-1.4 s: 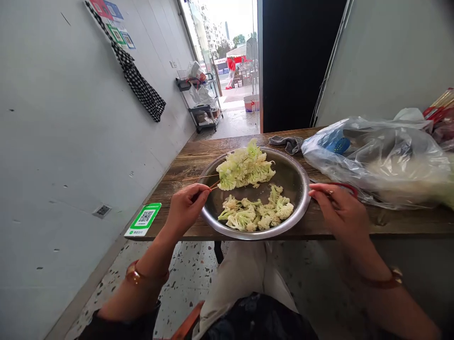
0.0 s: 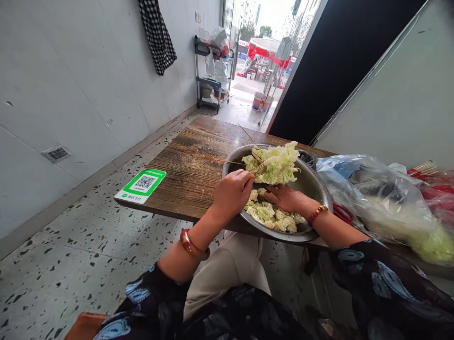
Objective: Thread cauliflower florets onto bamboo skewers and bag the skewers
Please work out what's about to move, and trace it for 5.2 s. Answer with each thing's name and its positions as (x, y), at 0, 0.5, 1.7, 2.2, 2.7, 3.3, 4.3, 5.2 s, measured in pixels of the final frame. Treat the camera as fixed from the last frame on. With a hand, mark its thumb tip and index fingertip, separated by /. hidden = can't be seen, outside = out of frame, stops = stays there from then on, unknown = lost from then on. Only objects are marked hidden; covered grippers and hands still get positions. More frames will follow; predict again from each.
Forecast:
bunch of cabbage leaf skewers: (273, 164) (272, 164) (261, 156) stops
bundle of bamboo skewers: (376, 234) (376, 234) (376, 234) (376, 234) (345, 223) (340, 196) (308, 182) (306, 181)
left hand: (253, 179)/(253, 184) (253, 180)/(253, 185) (279, 177)/(276, 180) (281, 182)/(278, 184) (279, 189)/(279, 189) (279, 185)/(279, 187) (292, 171)/(290, 173) (295, 170)/(287, 174)
right hand: (265, 194)/(266, 188) (278, 202)/(273, 205) (315, 207)/(302, 205) (352, 233)/(339, 224) (331, 222)/(325, 213) (342, 210)/(334, 210) (316, 204)/(313, 210) (316, 204)/(319, 218)

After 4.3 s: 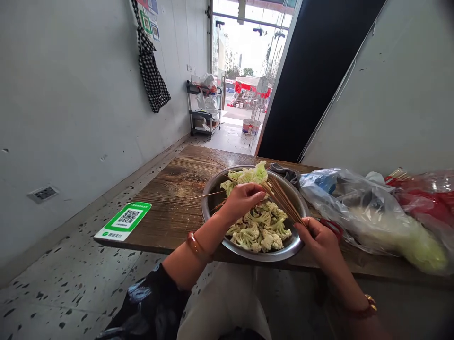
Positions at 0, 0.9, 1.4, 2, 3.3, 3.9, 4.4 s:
bundle of bamboo skewers: (285, 203) (284, 202) (293, 204) (328, 220) (338, 246) stops
single bamboo skewer: hidden hidden (275, 207) (282, 209) (291, 223) (292, 228) (291, 221)
left hand: (268, 195)/(267, 196) (268, 194)/(263, 197) (258, 186)/(255, 190) (262, 187)/(259, 191) (262, 213)/(261, 218) (259, 210)/(261, 213) (275, 195)/(268, 195)
right hand: (296, 224)/(297, 231) (297, 224)/(303, 238) (308, 230)/(308, 237) (334, 239)/(330, 236) (288, 218)/(280, 214) (290, 222)/(280, 217) (293, 217)/(285, 214)

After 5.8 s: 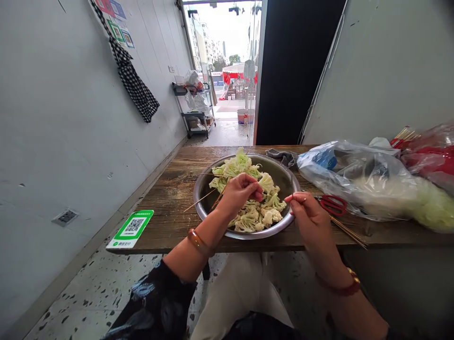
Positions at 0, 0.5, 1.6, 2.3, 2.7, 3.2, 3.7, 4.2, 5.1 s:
single bamboo skewer: (287, 200) (278, 207) (277, 207) (279, 207) (280, 205) (281, 208) (279, 208) (279, 206) (276, 202)
round cauliflower floret: (266, 183) (264, 182) (262, 181) (266, 182) (268, 181) (269, 184) (268, 184) (274, 190) (272, 188)
left hand: (262, 184)/(256, 186) (262, 184)/(255, 184) (260, 184)/(254, 185) (262, 188)/(258, 189) (266, 188)/(260, 185) (266, 188)/(263, 197) (266, 188)/(258, 200) (273, 192)/(269, 203) (273, 186)/(265, 200)
right hand: (291, 201)/(285, 201) (277, 212)/(267, 202) (277, 211)/(266, 203) (279, 210)/(268, 204) (280, 210)/(271, 204) (283, 214)/(274, 207) (280, 212)/(272, 209) (275, 203)/(278, 216) (271, 199)/(272, 212)

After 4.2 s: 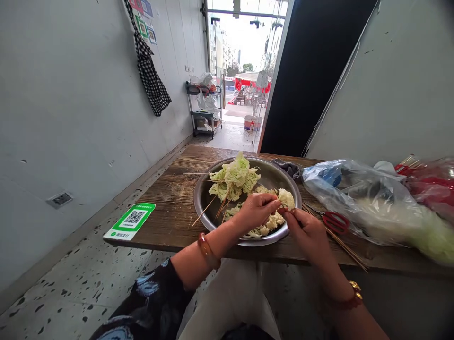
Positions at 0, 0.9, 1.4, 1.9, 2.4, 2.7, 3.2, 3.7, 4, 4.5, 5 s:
single bamboo skewer: (288, 216) (285, 212) (291, 211) (286, 219) (287, 219) (280, 213) (280, 210) (282, 210) (292, 216) (283, 230) (284, 226)
round cauliflower floret: (285, 199) (283, 197) (290, 196) (284, 205) (286, 205) (280, 200) (280, 196) (281, 196) (291, 202) (280, 216) (279, 212)
long-stemmed cauliflower floret: hidden hidden hidden (252, 219) (265, 197) (262, 194) (266, 199) (268, 200) (258, 198) (251, 196) (255, 203)
left hand: (285, 202)/(279, 212) (286, 196)/(275, 208) (270, 199)/(272, 202) (251, 226)/(255, 219) (262, 198)/(259, 193) (258, 193)/(254, 192) (267, 204)/(260, 202) (272, 209)/(269, 195) (262, 200)/(258, 186) (258, 192)/(248, 190) (259, 193)/(255, 195)
right hand: (285, 213)/(285, 227) (281, 208)/(279, 222) (290, 209)/(285, 217) (286, 218)/(281, 228) (286, 218)/(280, 227) (280, 213)/(275, 223) (279, 209)/(274, 217) (281, 209)/(273, 212) (291, 216)/(287, 228) (283, 231)/(282, 241) (282, 226)/(281, 236)

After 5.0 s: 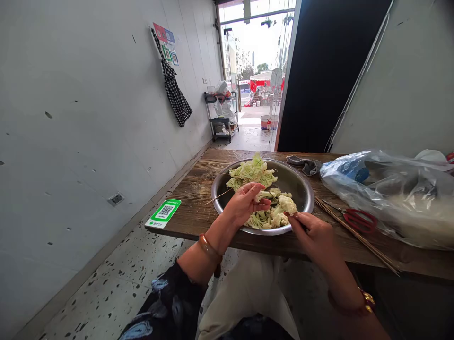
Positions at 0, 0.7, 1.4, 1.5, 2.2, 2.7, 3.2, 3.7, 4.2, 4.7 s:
single bamboo skewer: (292, 218) (296, 217) (288, 226) (288, 226) (288, 225) (287, 223) (286, 225) (285, 229) (283, 226) (283, 215)
round cauliflower floret: (287, 205) (292, 205) (284, 212) (284, 212) (284, 211) (284, 210) (282, 213) (281, 216) (280, 213) (282, 203)
long-stemmed cauliflower floret: (262, 195) (266, 191) (264, 191) (264, 191) (267, 190) (266, 189) (264, 192) (264, 193) (266, 191) (273, 193)
left hand: (264, 185)/(263, 189) (265, 186)/(265, 184) (260, 184)/(262, 186) (261, 184)/(262, 186) (263, 187)/(263, 185) (270, 191)/(267, 186) (263, 194)/(263, 195) (263, 196)/(265, 199) (265, 195)/(265, 198) (273, 197)/(268, 198)
right hand: (289, 218)/(289, 228) (292, 218)/(293, 232) (285, 226)/(287, 242) (285, 226)/(287, 241) (286, 224)/(289, 242) (284, 223)/(286, 239) (282, 226)/(280, 235) (281, 230)/(278, 239) (280, 226)/(276, 238) (280, 214)/(277, 228)

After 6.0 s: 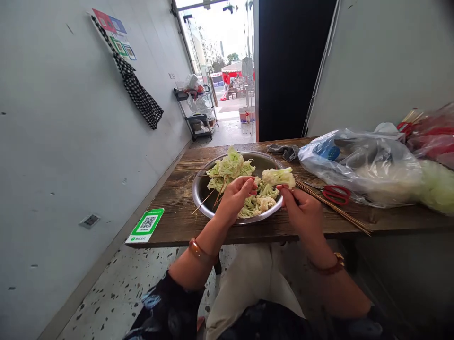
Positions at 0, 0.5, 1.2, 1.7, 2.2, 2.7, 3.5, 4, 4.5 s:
single bamboo skewer: (284, 190) (270, 188) (281, 184) (281, 186) (271, 187) stops
round cauliflower floret: (284, 181) (269, 180) (285, 176) (284, 177) (266, 181) stops
long-stemmed cauliflower floret: (277, 176) (262, 176) (277, 171) (277, 172) (258, 180) stops
small cauliflower floret: hidden hidden (267, 192) (260, 174) (245, 152) (249, 155) (250, 155) (252, 157) (258, 162)
left hand: (255, 179)/(257, 180) (245, 186)/(247, 188) (264, 196)/(270, 195) (258, 171)/(254, 174) (243, 157)/(240, 157) (245, 161)/(243, 160) (245, 162)/(243, 161) (246, 163)/(246, 164) (252, 165)/(253, 171)
right hand: (282, 189)/(280, 203) (270, 187)/(270, 201) (281, 183)/(275, 185) (280, 184)/(275, 193) (266, 187)/(269, 199) (266, 188)/(275, 202) stops

